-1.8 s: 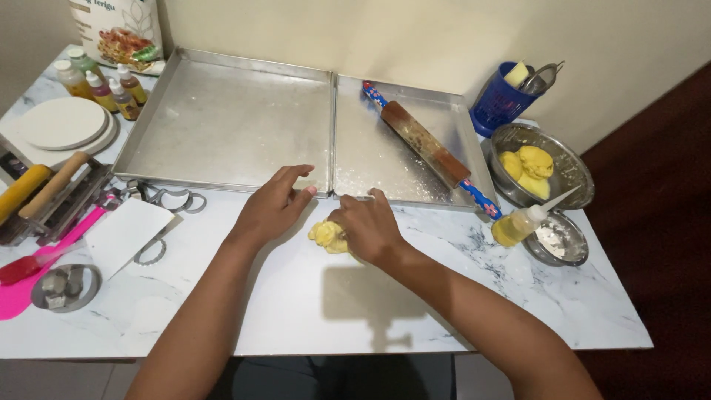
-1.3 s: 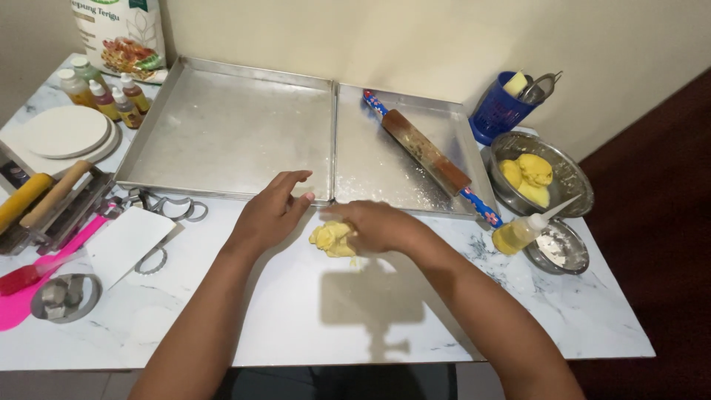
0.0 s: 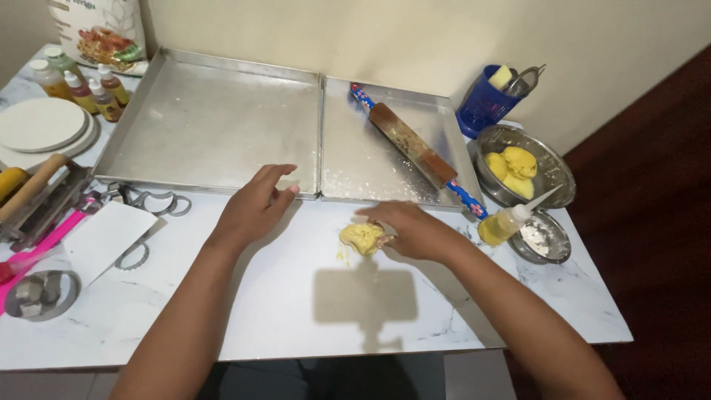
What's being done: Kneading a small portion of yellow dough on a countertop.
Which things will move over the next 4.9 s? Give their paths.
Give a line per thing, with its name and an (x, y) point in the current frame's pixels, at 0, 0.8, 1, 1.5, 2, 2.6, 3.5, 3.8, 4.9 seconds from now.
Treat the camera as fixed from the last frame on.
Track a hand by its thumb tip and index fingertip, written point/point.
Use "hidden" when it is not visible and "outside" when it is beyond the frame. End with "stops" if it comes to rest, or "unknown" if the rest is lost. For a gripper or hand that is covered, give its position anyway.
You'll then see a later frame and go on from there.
small lump of yellow dough: (361, 237) (344, 227) (348, 229) (348, 233) (344, 237) (348, 245) (335, 244) (336, 240) (354, 256)
right hand: (381, 246)/(361, 224) (361, 234)/(351, 229) (371, 244)/(353, 222) (364, 240)/(330, 214) (358, 248)/(338, 228) (366, 236)/(350, 217) (351, 254)/(347, 252) (353, 252)/(350, 242) (357, 273)/(350, 233)

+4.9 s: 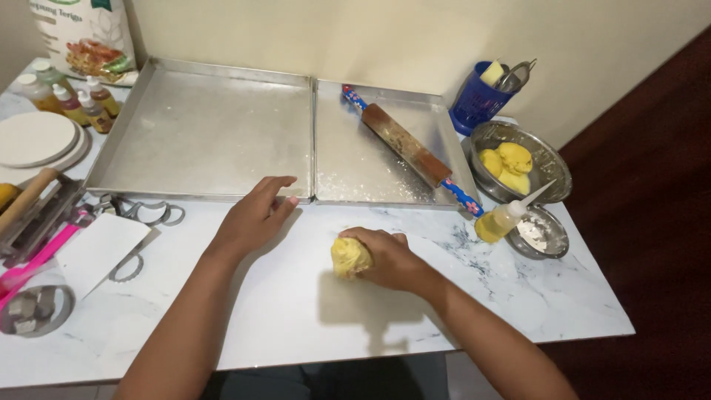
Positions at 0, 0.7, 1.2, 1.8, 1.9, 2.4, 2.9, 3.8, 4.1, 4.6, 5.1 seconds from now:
right hand: (353, 274)/(345, 234) (448, 264)/(430, 240) (529, 239)/(519, 217) (523, 235)/(509, 220) (523, 236)/(510, 220) (522, 230)/(512, 219) (529, 222)/(520, 212) (439, 244)/(433, 234) (367, 254)/(351, 247) (363, 247)/(347, 238) (359, 281)/(336, 233)

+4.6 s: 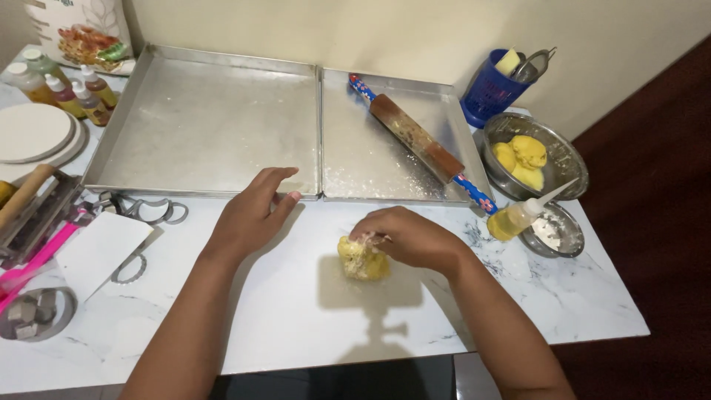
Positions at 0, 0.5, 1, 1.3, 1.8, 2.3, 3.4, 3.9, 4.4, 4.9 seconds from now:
small lump of yellow dough: (363, 259) (353, 259) (354, 224) (361, 240) (364, 254) (362, 262) (355, 242) (360, 255) (373, 257) (370, 229)
right hand: (368, 249)/(352, 239) (364, 283)/(340, 232) (361, 229)/(347, 202) (367, 256)/(350, 208) (377, 268)/(363, 229) (371, 276)/(360, 245) (369, 273)/(345, 245) (367, 274)/(365, 243) (381, 276)/(365, 248) (379, 240)/(371, 221)

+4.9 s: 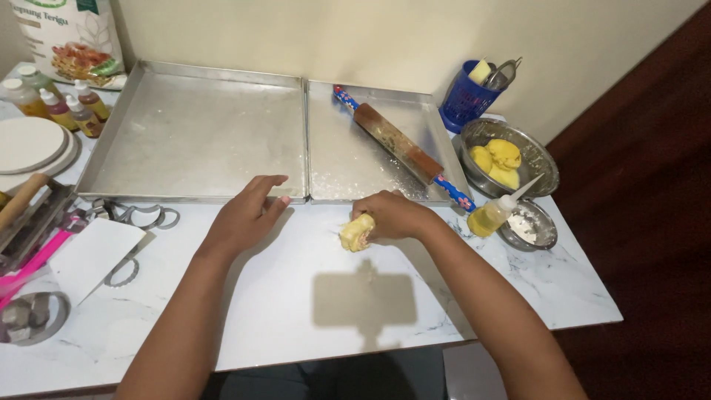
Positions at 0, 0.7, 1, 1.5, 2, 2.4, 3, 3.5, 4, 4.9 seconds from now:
small lump of yellow dough: (357, 232) (338, 233) (351, 233) (349, 236) (340, 239) (341, 236) (336, 243) (354, 226) (342, 243) (341, 237)
right hand: (366, 242)/(358, 224) (353, 254)/(341, 232) (366, 233)/(350, 208) (360, 255)/(343, 223) (363, 246)/(344, 227) (363, 249)/(344, 222) (342, 249)/(321, 239) (361, 230)/(352, 210) (356, 240)/(339, 231) (352, 243)/(331, 216)

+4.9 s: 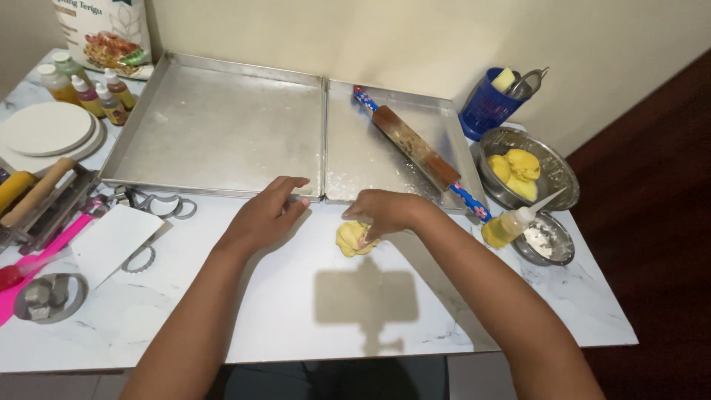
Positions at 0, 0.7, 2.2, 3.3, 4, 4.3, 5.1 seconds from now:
small lump of yellow dough: (354, 238) (342, 239) (339, 261) (388, 273) (386, 271) (375, 259) (366, 239)
right hand: (365, 244)/(345, 216) (356, 244)/(343, 230) (358, 271)/(343, 259) (406, 292)/(386, 258) (404, 283)/(376, 260) (392, 256)/(378, 249) (379, 245)/(368, 229)

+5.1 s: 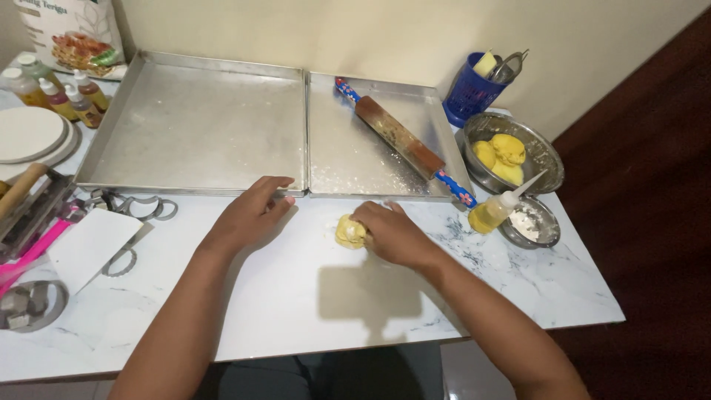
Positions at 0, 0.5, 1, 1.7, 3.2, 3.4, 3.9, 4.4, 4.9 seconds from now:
small lump of yellow dough: (352, 231) (358, 241) (346, 247) (404, 240) (341, 219) (329, 228) (315, 240) (329, 267) (337, 262)
right hand: (365, 237)/(354, 221) (359, 246)/(340, 217) (362, 251)/(350, 235) (411, 256)/(405, 227) (354, 220)/(332, 206) (339, 227)/(318, 218) (330, 235)/(306, 236) (357, 263)/(321, 269) (356, 263)/(330, 252)

